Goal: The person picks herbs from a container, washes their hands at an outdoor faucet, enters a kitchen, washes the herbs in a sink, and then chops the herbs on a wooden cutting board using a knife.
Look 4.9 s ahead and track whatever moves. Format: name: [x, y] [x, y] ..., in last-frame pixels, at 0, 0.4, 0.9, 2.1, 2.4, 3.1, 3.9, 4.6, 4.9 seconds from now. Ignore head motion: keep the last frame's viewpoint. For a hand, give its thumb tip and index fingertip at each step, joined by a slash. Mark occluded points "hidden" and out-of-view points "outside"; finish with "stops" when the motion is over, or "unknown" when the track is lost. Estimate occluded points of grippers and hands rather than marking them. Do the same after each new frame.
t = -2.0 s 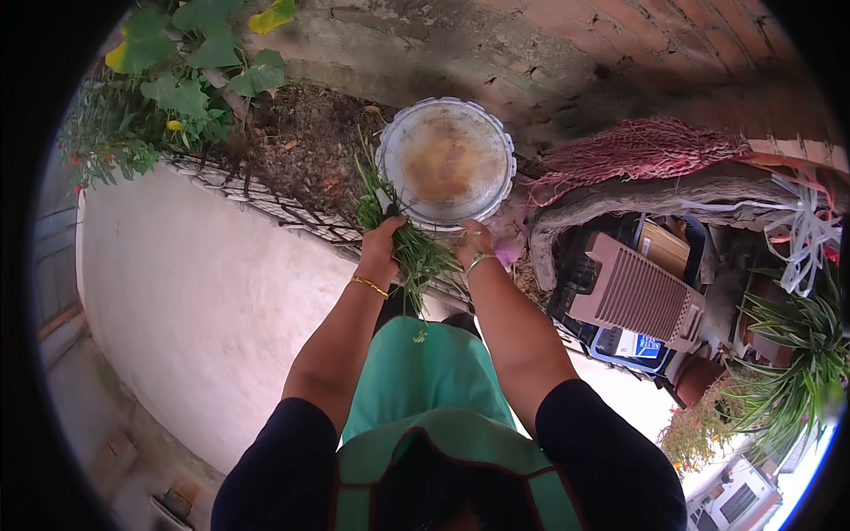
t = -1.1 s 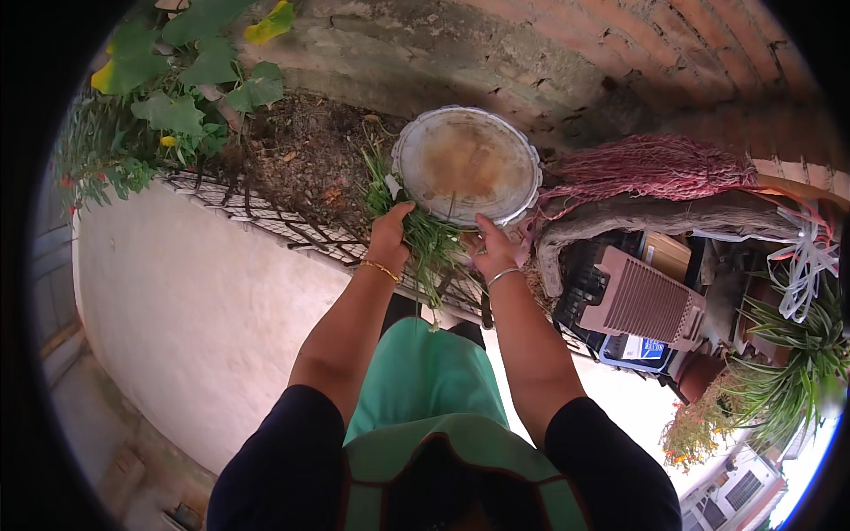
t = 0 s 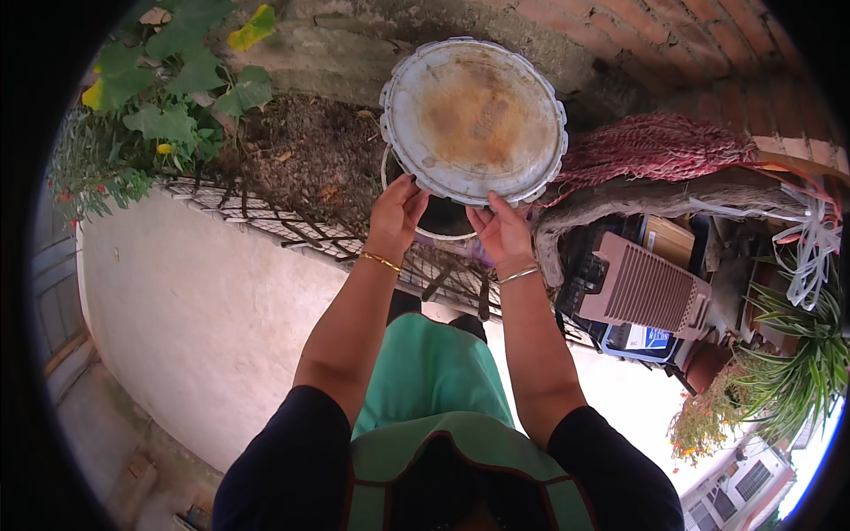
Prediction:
round stained white bucket lid: [473, 122] [456, 170] [456, 165] [456, 165] [456, 165] hidden hidden hidden hidden
left hand: [401, 177]/[410, 175] [407, 212]/[404, 208] [429, 206]/[430, 201] outside outside [714, 515]/[706, 518] [735, 482]/[732, 483] [755, 456]/[755, 456] [758, 453]/[759, 452]
right hand: [491, 196]/[491, 187] [465, 225]/[465, 220] [473, 203]/[471, 196] outside outside [705, 514]/[711, 511] [733, 481]/[736, 478] [754, 454]/[754, 452] [757, 451]/[758, 450]

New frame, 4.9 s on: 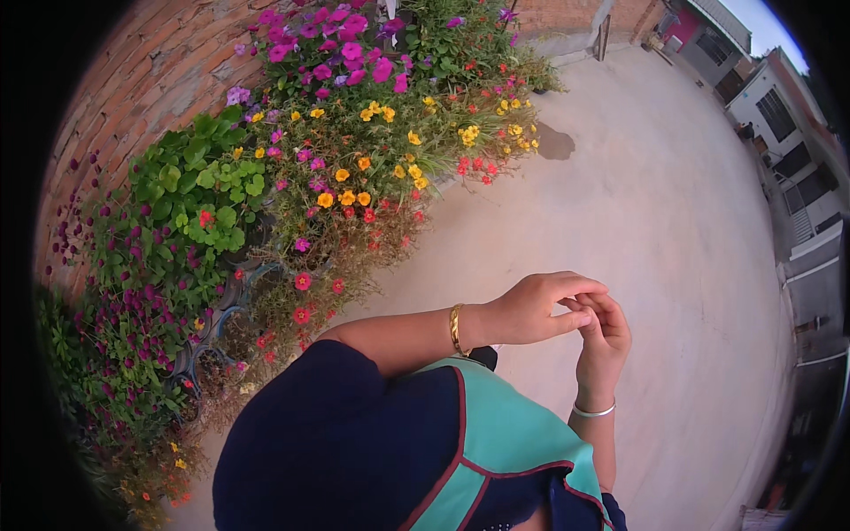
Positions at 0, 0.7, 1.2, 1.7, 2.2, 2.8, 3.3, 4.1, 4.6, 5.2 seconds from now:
left hand: [585, 319]/[606, 291] [632, 130]/[633, 105] [635, 106]/[638, 104] [638, 84]/[640, 80] [650, 69]/[644, 68] [655, 66]/[651, 68] [648, 90]/[641, 89] [585, 123]/[575, 115] [492, 185]/[472, 169] [324, 278]/[307, 275]
right hand: [585, 311]/[588, 292] [626, 133]/[633, 110] [635, 104]/[636, 101] [636, 83]/[636, 79] [645, 73]/[641, 67] [657, 73]/[654, 75] [652, 98]/[648, 94] [591, 113]/[589, 120] [493, 168]/[487, 173] [318, 270]/[322, 277]

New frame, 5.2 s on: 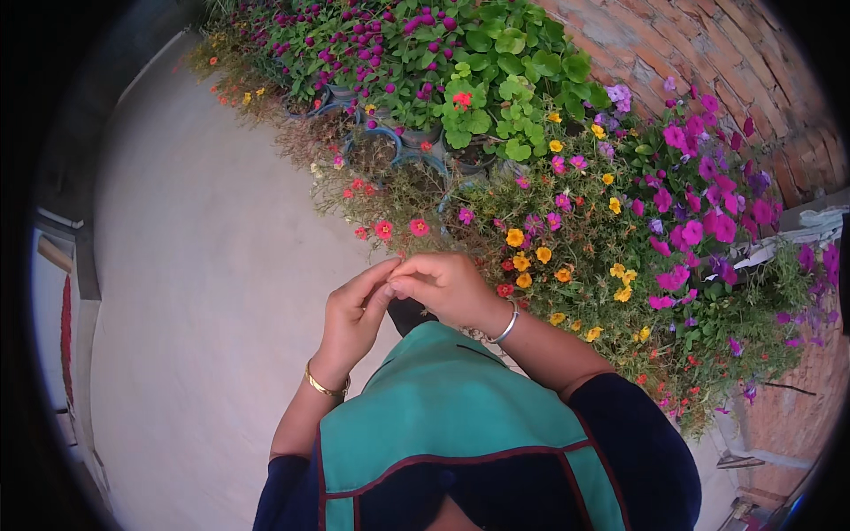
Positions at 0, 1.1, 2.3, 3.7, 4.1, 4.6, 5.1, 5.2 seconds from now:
thin dry plant stem: hidden hidden [325, 154] [467, 110] [466, 112] [462, 91] [256, 94] [223, 107]
left hand: [394, 287]/[397, 264] [494, 151]/[496, 159] [311, 143]/[321, 145] [457, 122]/[451, 116] [455, 125]/[449, 121] [457, 94]/[455, 94] [257, 95]/[260, 93] [229, 108]/[233, 104]
right hand: [397, 282]/[395, 285] [523, 151]/[528, 151] [359, 133]/[361, 129] [455, 127]/[455, 126] [460, 130]/[461, 126] [453, 101]/[457, 101] [254, 96]/[255, 91] [225, 110]/[225, 105]

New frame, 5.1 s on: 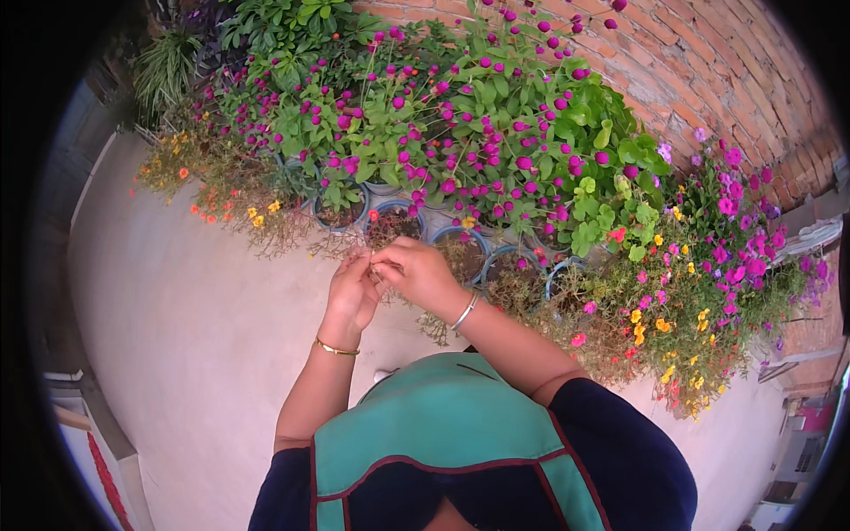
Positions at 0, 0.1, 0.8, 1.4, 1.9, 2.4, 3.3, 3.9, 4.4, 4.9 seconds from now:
thin dry plant stem: [371, 259] [309, 284] [187, 232] [210, 144] [306, 119] hidden hidden hidden hidden hidden
long leafy grass stalk: hidden hidden hidden hidden hidden [300, 101] [309, 124] [301, 56] [281, 64] hidden
left hand: [363, 257]/[368, 253] [312, 278]/[316, 272] [184, 228]/[198, 235] [211, 136]/[218, 136] [304, 123]/[306, 120] [295, 109]/[295, 110] [299, 100]/[297, 101] [268, 54]/[279, 52] [273, 70]/[277, 72] [315, 130]/[318, 133]
right hand: [381, 269]/[377, 260] [327, 293]/[321, 285] [193, 237]/[194, 235] [196, 101]/[197, 97] [305, 70]/[302, 75] [311, 75]/[307, 79] [316, 134]/[319, 137] [276, 75]/[283, 77] [286, 92]/[288, 97] [323, 136]/[326, 140]

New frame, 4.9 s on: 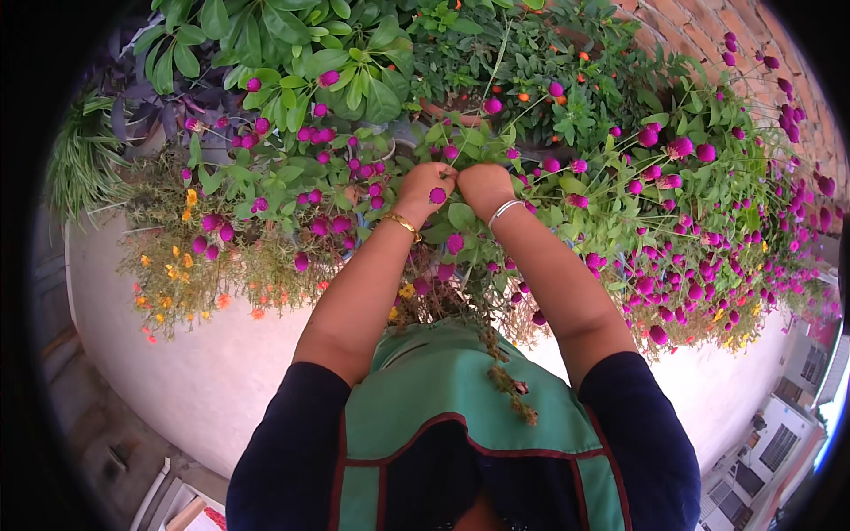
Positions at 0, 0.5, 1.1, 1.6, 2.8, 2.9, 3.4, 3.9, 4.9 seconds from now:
long leafy grass stalk: hidden hidden hidden [434, 148] [157, 373] [144, 366] [108, 362] [89, 341] [63, 292]
left hand: [453, 181]/[453, 178] [459, 187]/[460, 181] [459, 189]/[456, 188] [422, 174]/[425, 168] [159, 380]/[166, 371] [145, 373]/[153, 364] [108, 364]/[114, 355] [88, 343]/[93, 338] [62, 296]/[64, 291]
right hand: [470, 187]/[472, 190] [472, 188]/[474, 187] [471, 189]/[469, 187] [458, 186]/[452, 169] [228, 375]/[233, 370] [212, 359]/[215, 353] [148, 316]/[149, 311] [116, 328]/[118, 324] [64, 278]/[65, 276]

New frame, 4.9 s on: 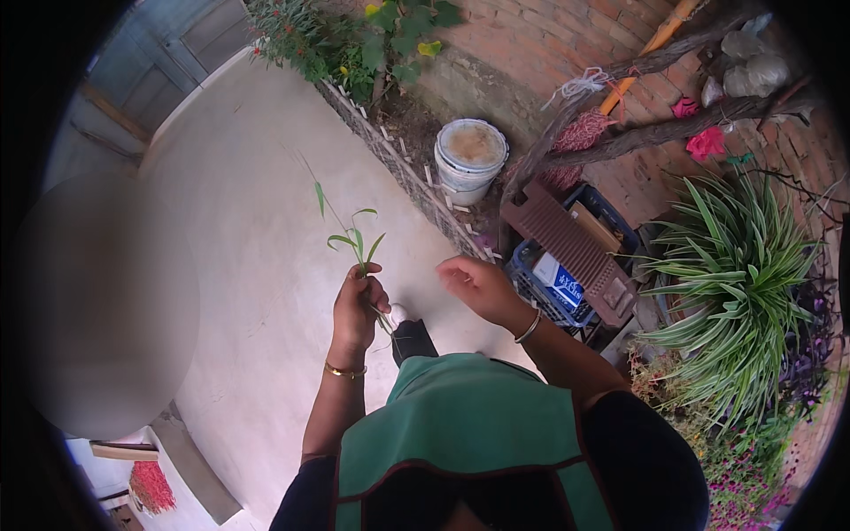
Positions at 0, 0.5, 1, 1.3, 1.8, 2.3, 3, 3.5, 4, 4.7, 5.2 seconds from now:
long leafy grass stalk: [360, 259] [397, 123] [419, 120] [409, 128] hidden hidden hidden hidden hidden hidden hidden
left hand: [363, 272]/[378, 269] [398, 127]/[402, 129] [418, 123]/[422, 125] [408, 130]/[412, 132] [434, 141]/[442, 156] [433, 150]/[433, 157] [438, 115]/[447, 111] [509, 158]/[525, 194] outside outside outside
right hand: [446, 277]/[441, 269] [449, 139]/[443, 139] [453, 159]/[451, 161] [454, 176]/[454, 181] [465, 165]/[462, 167] [464, 164]/[460, 167] [467, 154]/[461, 156] [457, 147]/[498, 139] outside outside outside

